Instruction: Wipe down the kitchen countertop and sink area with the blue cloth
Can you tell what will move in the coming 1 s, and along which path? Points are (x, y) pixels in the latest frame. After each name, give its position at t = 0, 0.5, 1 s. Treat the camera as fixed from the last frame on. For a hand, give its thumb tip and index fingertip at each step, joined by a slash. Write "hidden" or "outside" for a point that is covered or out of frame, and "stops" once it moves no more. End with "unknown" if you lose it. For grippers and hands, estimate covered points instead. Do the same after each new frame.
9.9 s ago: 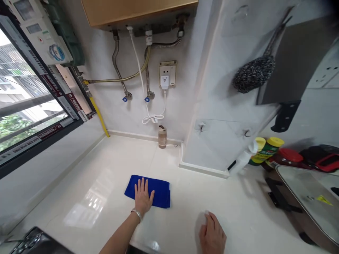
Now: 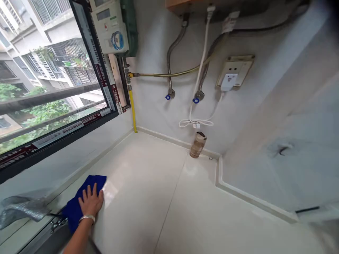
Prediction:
blue cloth: (85, 201) (118, 228) (154, 249)
left hand: (100, 190)/(95, 185) (136, 229)/(135, 211) outside/(176, 248)

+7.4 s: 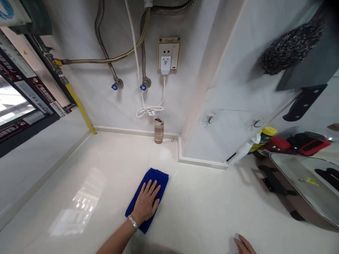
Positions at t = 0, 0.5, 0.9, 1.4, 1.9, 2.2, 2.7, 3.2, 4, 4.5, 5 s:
blue cloth: (148, 199) (185, 203) (202, 214) (174, 210) (144, 189) (151, 189) (210, 223) (257, 234) (237, 181) (235, 166) (235, 192)
left hand: (157, 199)/(161, 185) (198, 210)/(199, 192) (221, 231)/(219, 207) (183, 218)/(190, 202) (154, 189)/(154, 176) (161, 191)/(158, 177) (224, 233)/(226, 213) (223, 212)/(229, 204) (178, 187)/(176, 175) unknown

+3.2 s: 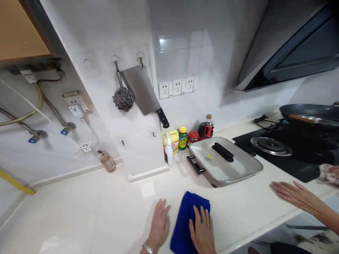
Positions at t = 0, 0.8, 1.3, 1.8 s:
blue cloth: (191, 223) (180, 180) (178, 167) (179, 192)
left hand: (166, 218)/(170, 207) (132, 214)/(128, 203) unknown
right hand: (192, 222)/(194, 208) (178, 177)/(179, 167) (175, 164)/(178, 156) (179, 188)/(180, 177)

